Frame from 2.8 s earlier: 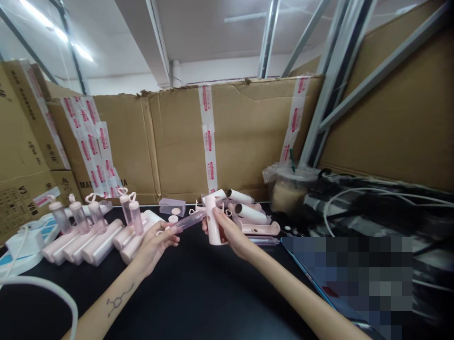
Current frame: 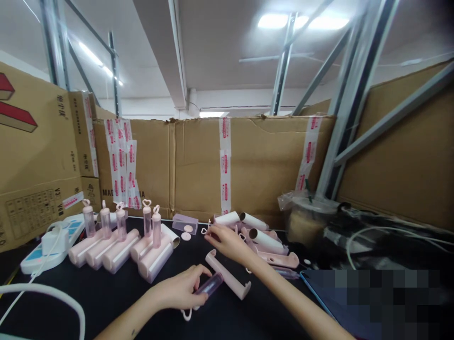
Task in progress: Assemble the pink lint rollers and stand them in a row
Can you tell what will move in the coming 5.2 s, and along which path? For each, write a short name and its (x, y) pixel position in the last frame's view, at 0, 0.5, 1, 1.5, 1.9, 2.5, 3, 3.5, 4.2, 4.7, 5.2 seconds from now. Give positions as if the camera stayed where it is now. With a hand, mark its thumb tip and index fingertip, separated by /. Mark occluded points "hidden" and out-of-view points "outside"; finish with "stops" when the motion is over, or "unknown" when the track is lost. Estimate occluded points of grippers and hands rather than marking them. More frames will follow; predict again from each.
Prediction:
clear handle with heart loop: (207, 289) (199, 300) (205, 299) stops
white sticky roll: (170, 236) (170, 236) (170, 236) (196, 259) (200, 270) (185, 249) (191, 245) (190, 245) (188, 247) (193, 258) (196, 260)
round pink end cap: (186, 236) (192, 236) (199, 235) (209, 235) (196, 233) (177, 232) (175, 242) (175, 244) (174, 244) (185, 239) (185, 241)
round pink end cap: (188, 229) (188, 229) (188, 229) (188, 229) (188, 229) (200, 230) (213, 231) (210, 243) (208, 247) (205, 276) (213, 277)
translucent purple roller cover: (185, 223) (185, 223) (185, 223) (185, 223) (185, 223) (185, 223) (185, 223) (185, 223) (185, 223) (185, 224) (222, 245)
left hand: (204, 298)/(212, 279) (200, 299)/(214, 287) (203, 288)/(212, 274) (203, 265)/(197, 242) (210, 279)/(204, 262) (185, 235)/(178, 226) (182, 236)/(183, 235) (183, 238)/(183, 234) (184, 239)/(185, 236) (187, 238)/(189, 241) (191, 242)/(190, 244)
right hand: (206, 238)/(207, 241) (183, 240)/(181, 233) (182, 235)/(182, 235) (214, 232)/(201, 236) (210, 251)/(194, 238) (184, 230)/(181, 227) (214, 222)/(205, 226) (210, 237)/(204, 233) (210, 237)/(202, 235) (187, 216)/(188, 211) (234, 253)/(227, 238)

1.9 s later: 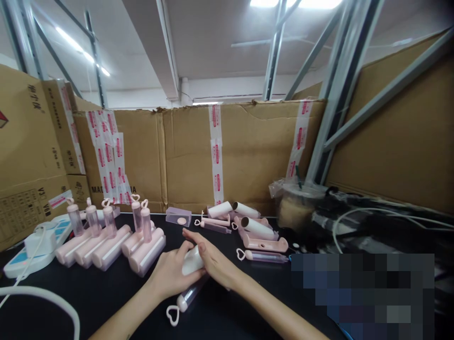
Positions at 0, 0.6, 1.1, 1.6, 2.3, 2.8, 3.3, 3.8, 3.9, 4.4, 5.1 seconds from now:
clear handle with heart loop: (190, 295) (190, 295) (190, 295) (190, 295) (190, 295) (190, 295) (190, 295) (190, 295) (198, 284) (200, 262) (185, 299)
pink roller frame: (217, 271) (217, 271) (217, 271) (217, 271) (217, 271) (217, 271) (217, 271) (217, 271) (218, 270) (212, 249) (201, 264)
white sticky roll: (193, 261) (177, 241) (184, 237) (182, 237) (180, 239) (186, 249) (188, 251) (215, 230) (224, 226) (216, 236) (198, 249)
round pink end cap: (186, 225) (167, 225) (165, 235) (165, 237) (164, 238) (175, 231) (175, 234) (197, 220) (206, 218) (198, 226) hidden
round pink end cap: (182, 221) (193, 221) (205, 222) (201, 234) (199, 238) (196, 266) (203, 267) (236, 240) (245, 234) (235, 246) (220, 256)
translucent purple roller cover: (178, 216) (178, 216) (178, 216) (178, 216) (178, 216) (177, 216) (213, 235) (221, 232) stops
left hand: (201, 269)/(196, 253) (175, 227)/(168, 219) (173, 229)/(173, 228) (173, 230)/(174, 227) (174, 231)/(176, 229) (178, 231)/(180, 233) (181, 234)/(181, 236) (209, 261)/(200, 239) (207, 285)/(203, 246) (202, 268)/(191, 232) (195, 237)/(193, 238)
right hand: (199, 242)/(184, 230) (177, 223)/(174, 220) (205, 213)/(196, 218) (200, 228)/(195, 224) (200, 228)/(193, 226) (180, 209)/(181, 204) (226, 241)/(219, 228) (218, 237)/(217, 225) (224, 230)/(226, 226) (221, 232)/(222, 238) (217, 239)/(212, 252)

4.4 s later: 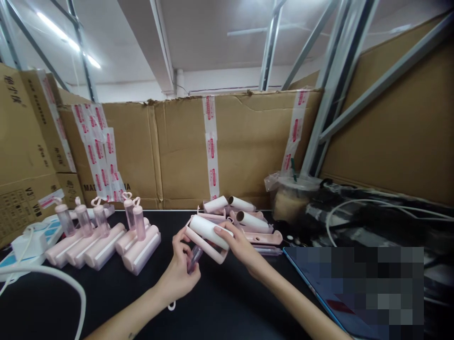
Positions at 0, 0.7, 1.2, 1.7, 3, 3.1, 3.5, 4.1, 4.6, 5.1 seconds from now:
clear handle with heart loop: (193, 260) (176, 299) (187, 299) (185, 299) (189, 301) (189, 299) (212, 260) (196, 220) (228, 194) (206, 225)
pink roller frame: (205, 246) (193, 263) (196, 260) (190, 258) (192, 257) (192, 256) (207, 234) (200, 241) (219, 219) (204, 242)
white sticky roll: (211, 231) (193, 245) (195, 243) (191, 243) (193, 244) (192, 243) (205, 226) (201, 253) (215, 230) (202, 253)
round pink end cap: (229, 241) (214, 252) (216, 246) (213, 246) (212, 246) (213, 244) hidden hidden hidden hidden
translucent purple roller cover: (216, 228) (216, 228) (216, 228) (216, 228) (216, 228) (216, 228) (216, 228) (216, 228) (202, 243) (202, 263)
left hand: (196, 264)/(185, 228) (188, 234)/(187, 234) (188, 233)/(189, 235) (184, 235)/(181, 234) (186, 234)/(189, 237) (186, 234)/(188, 234) (177, 222)/(192, 231) (196, 262)/(184, 226) (191, 239)/(194, 233) (188, 270)/(190, 244)
right hand: (215, 227)/(217, 233) (211, 235)/(206, 248) (212, 232)/(211, 244) (213, 233)/(218, 249) (205, 273)/(199, 231) (206, 272)/(201, 226) (213, 242)/(206, 223) (207, 244)/(205, 238) (222, 223)/(217, 216) (211, 248)/(207, 238)

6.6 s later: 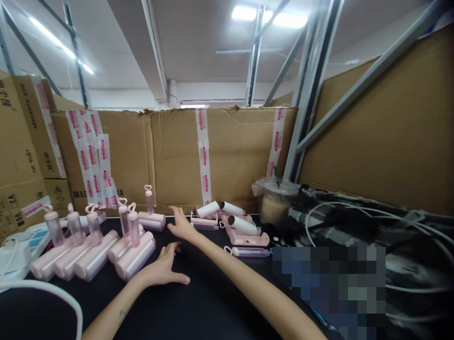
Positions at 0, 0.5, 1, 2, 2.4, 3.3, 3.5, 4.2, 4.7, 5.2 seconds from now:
clear handle with heart loop: (250, 252) (231, 254) (180, 247) (189, 249) (188, 249) (180, 263) (171, 289) (162, 287) stops
pink roller frame: (250, 240) (250, 240) (250, 240) (204, 245) (202, 246) (199, 256) (197, 272) (173, 251) stops
white sticky roll: (243, 225) (243, 225) (243, 225) (243, 225) (243, 225) (236, 224) (230, 227) (209, 255) (211, 260) (210, 255)
round pink end cap: hidden hidden hidden hidden hidden hidden hidden (221, 251) (215, 246) (219, 236)
translucent purple roller cover: hidden hidden hidden (241, 233) (241, 233) (233, 233) (236, 241) (225, 247) (228, 249) (229, 249)
left hand: (187, 281)/(180, 244) (188, 262)/(186, 246) (186, 242)/(187, 241) (192, 257)/(193, 253) (193, 259)/(195, 258) (190, 260)/(181, 271) (189, 275)/(176, 285) (195, 262)/(193, 242) (205, 267)/(210, 251) (206, 263)/(210, 248)
right hand: (171, 225)/(169, 211) (240, 258)/(233, 256) (224, 245)/(217, 243) (204, 241)/(193, 234) (201, 248)/(193, 233) (245, 237)/(242, 232) (238, 236)/(234, 238) (220, 238)/(214, 230) (228, 250)/(221, 250) (229, 244)/(229, 241)

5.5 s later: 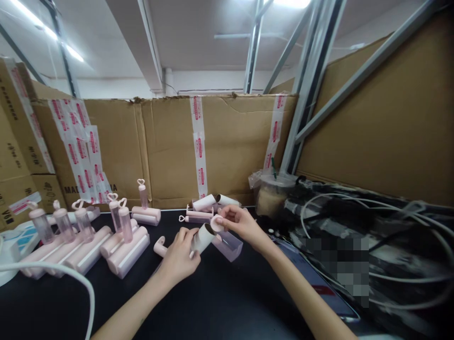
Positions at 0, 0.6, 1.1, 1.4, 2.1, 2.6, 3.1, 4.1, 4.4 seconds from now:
clear handle with heart loop: (150, 287) (150, 287) (150, 287) (150, 287) (150, 287) (150, 287) (166, 271) (158, 283) (163, 283)
pink roller frame: (161, 248) (161, 248) (161, 248) (161, 248) (161, 248) (161, 248) (187, 242) (178, 251) (182, 251)
white sticky roll: (203, 239) (198, 242) (188, 234) (181, 230) (184, 234) (191, 232) (197, 221) (183, 237) (184, 237)
round pink end cap: (217, 223) (207, 234) (178, 228) (163, 225) (167, 230) (170, 235) (178, 221) hidden hidden
round pink end cap: hidden hidden hidden hidden (201, 230) (210, 229) (216, 222) (198, 243) (198, 241)
right hand: (217, 218)/(223, 218) (206, 228)/(209, 232) (209, 219)/(203, 223) (221, 239)/(216, 237) (203, 228)/(197, 222) (205, 227)/(202, 220) (211, 218)/(208, 217) (194, 248)/(194, 231) (198, 238)/(194, 247)

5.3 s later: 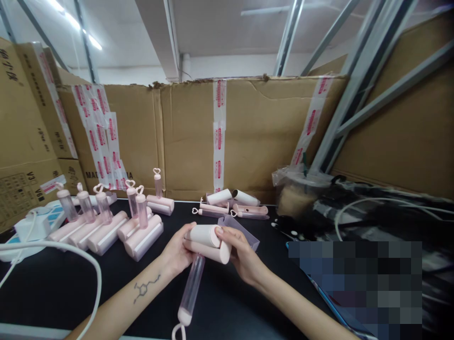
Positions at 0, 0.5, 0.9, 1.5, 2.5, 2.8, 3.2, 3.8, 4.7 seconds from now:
clear handle with heart loop: (192, 289) (209, 286) (222, 301) (222, 302) (252, 195) (219, 208) (225, 212) (216, 221) (165, 196)
pink roller frame: (206, 250) (209, 244) (214, 259) (217, 263) (246, 218) (221, 229) (216, 233) (213, 242) (165, 213)
white sticky roll: (204, 235) (207, 229) (208, 244) (210, 246) (241, 229) (221, 241) (213, 244) (211, 254) (165, 221)
round pink end cap: (216, 236) (224, 229) (225, 240) (229, 245) hidden hidden hidden hidden hidden
translucent purple roller cover: (240, 232) (240, 232) (240, 232) (240, 232) (240, 232) (240, 232) (217, 256) (213, 260) (165, 225)
left hand: (197, 223)/(202, 229) (194, 220)/(201, 224) (205, 231)/(214, 240) (209, 236)/(211, 242) (196, 220)/(198, 223) (205, 254)/(196, 219) (202, 257)/(203, 235) (201, 257)/(199, 238) (200, 278)/(197, 262)
right hand: (216, 229)/(221, 243) (220, 222)/(224, 234) (221, 231)/(233, 240) (224, 235)/(241, 241) (241, 218)/(246, 220) (224, 235)/(220, 227) (218, 240)/(217, 236) (218, 254)/(214, 241) (189, 210)/(188, 195)

